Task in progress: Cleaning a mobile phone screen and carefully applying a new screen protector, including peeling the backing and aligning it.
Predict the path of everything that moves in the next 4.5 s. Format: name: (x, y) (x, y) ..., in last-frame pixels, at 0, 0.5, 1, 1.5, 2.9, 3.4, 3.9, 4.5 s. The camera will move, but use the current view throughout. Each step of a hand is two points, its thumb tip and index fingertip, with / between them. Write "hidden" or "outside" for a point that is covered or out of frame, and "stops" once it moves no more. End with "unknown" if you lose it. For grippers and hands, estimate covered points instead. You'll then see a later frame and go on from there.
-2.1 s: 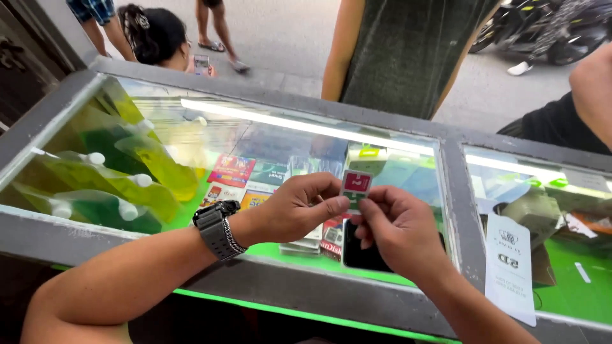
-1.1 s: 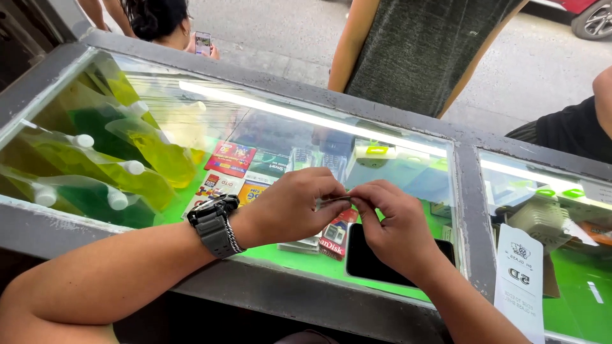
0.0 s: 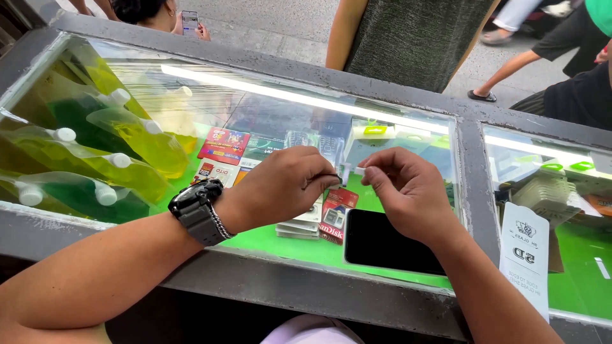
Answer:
red and green wipe sachet: (343, 175) (323, 186) (326, 191) hidden hidden hidden hidden hidden
small white cleaning wipe: (360, 171) (394, 174) (530, 252) (463, 270) (425, 266) (414, 266) (395, 265) (393, 260)
left hand: (334, 179)/(332, 177) (327, 193)/(327, 172) (340, 220)/(343, 177) (352, 270)/(376, 206) (353, 260)/(374, 203) (351, 261)/(372, 204) stops
right hand: (368, 170)/(362, 168) (401, 172)/(395, 164) (534, 254)/(545, 243) (475, 271)/(460, 268) (424, 268)/(433, 273) (413, 267)/(422, 274) (397, 265)/(404, 272) (389, 260)/(402, 269)

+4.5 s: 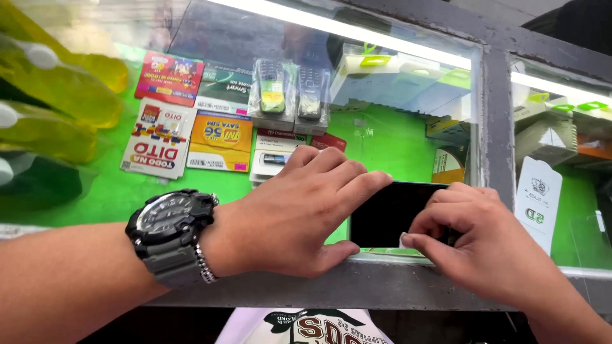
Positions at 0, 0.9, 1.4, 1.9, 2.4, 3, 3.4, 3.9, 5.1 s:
small white cleaning wipe: (404, 240) (379, 235) (358, 244) (361, 211) (350, 236) (358, 197) (360, 183) (385, 185) (455, 189)
left hand: (355, 253)/(384, 183) (352, 255)/(383, 187) (369, 252)/(388, 184) (353, 255)/(386, 177) (353, 251)/(386, 163) (351, 254)/(387, 158) (350, 251)/(387, 154) (351, 250)/(389, 156) (348, 249)/(394, 157)
right hand: (399, 239)/(415, 250) (378, 236)/(390, 245) (361, 245)/(372, 251) (366, 209)/(369, 219) (357, 220)/(360, 236) (360, 198)/(368, 208) (366, 181)/(381, 190) (386, 181)/(398, 189) (455, 183)/(461, 195)

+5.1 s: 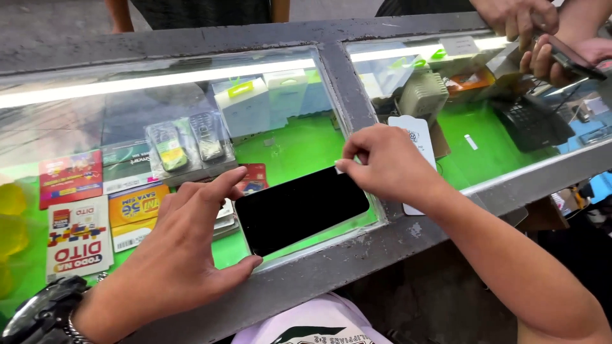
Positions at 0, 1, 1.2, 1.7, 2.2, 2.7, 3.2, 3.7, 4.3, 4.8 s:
small white cleaning wipe: (339, 168) (357, 174) (367, 197) (365, 192) (361, 205) (323, 206) (268, 198) (299, 193) (297, 227) (320, 216)
right hand: (337, 164)/(347, 171) (359, 173)/(378, 183) (365, 191)/(379, 198) (365, 193)/(377, 200) (358, 205)/(369, 213) (316, 207)/(326, 214) (270, 203)/(267, 216) (290, 200)/(300, 205) (306, 205)/(309, 218) (324, 204)/(332, 213)

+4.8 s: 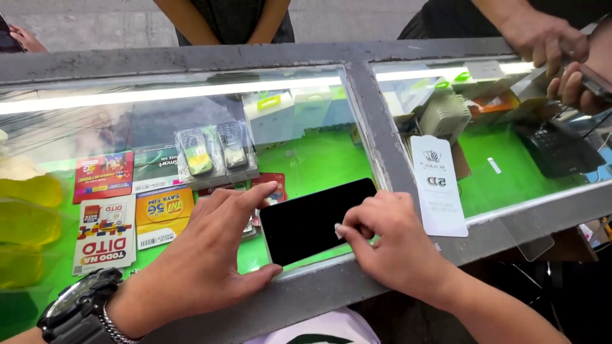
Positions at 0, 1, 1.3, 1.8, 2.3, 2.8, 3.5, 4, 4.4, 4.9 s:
small white cleaning wipe: (339, 230) (382, 209) (322, 247) (288, 259) (294, 236) (370, 202) (389, 184) (389, 189) (381, 209) (377, 216)
left hand: (276, 271)/(277, 189) (281, 273)/(281, 196) (275, 266)/(280, 244) (264, 268)/(267, 264) (267, 262)/(260, 252) (277, 270)/(272, 215) (279, 275)/(276, 206) stops
right hand: (344, 219)/(353, 228) (388, 204)/(392, 212) (323, 241)/(325, 245) (294, 252)/(287, 243) (302, 239)/(297, 228) (381, 208)/(367, 199) (417, 192)/(411, 175) (394, 187)/(394, 186) (390, 213)/(381, 202) (384, 218)/(382, 213)

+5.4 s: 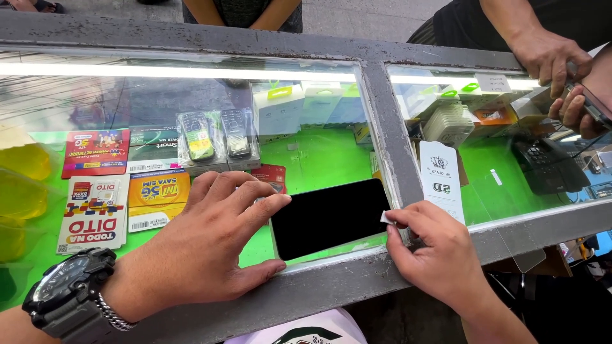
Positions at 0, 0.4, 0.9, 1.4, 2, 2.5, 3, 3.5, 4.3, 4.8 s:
small white cleaning wipe: (387, 217) (385, 217) (385, 211) (376, 221) (342, 234) (326, 238) (316, 237) (349, 221) (372, 227) (329, 241)
right hand: (392, 228)/(386, 216) (404, 255)/(383, 220) (392, 258)/(384, 213) (370, 277)/(373, 216) (352, 285)/(344, 224) (335, 292)/(326, 230) (323, 295)/(312, 227) (363, 269)/(344, 222) (386, 273)/(366, 228) (345, 293)/(320, 249)

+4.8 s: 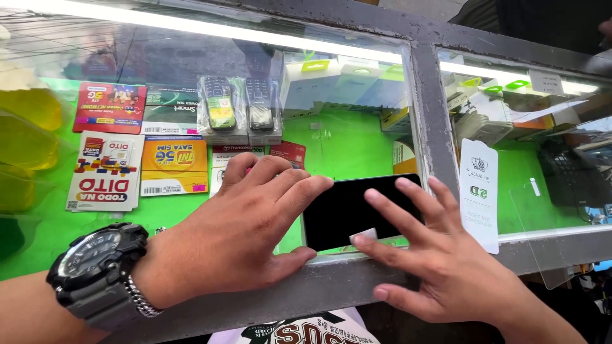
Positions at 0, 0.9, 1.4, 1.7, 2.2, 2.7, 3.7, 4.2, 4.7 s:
small white cleaning wipe: (363, 237) (326, 247) (321, 194) (312, 213) (314, 188) (311, 211) (322, 188) (400, 184) (360, 208)
left hand: (314, 256)/(325, 190) (315, 258)/(323, 184) (311, 260)/(326, 173) (308, 257)/(322, 176) (308, 258)/(322, 172) (307, 256)/(320, 173) (314, 258)/(324, 174) stops
right hand: (374, 293)/(353, 244) (347, 307)/(319, 244) (334, 258)/(314, 202) (328, 275)/(306, 213) (321, 266)/(302, 192) (321, 275)/(302, 207) (322, 259)/(314, 189) (387, 248)/(385, 187) (368, 263)/(363, 196)

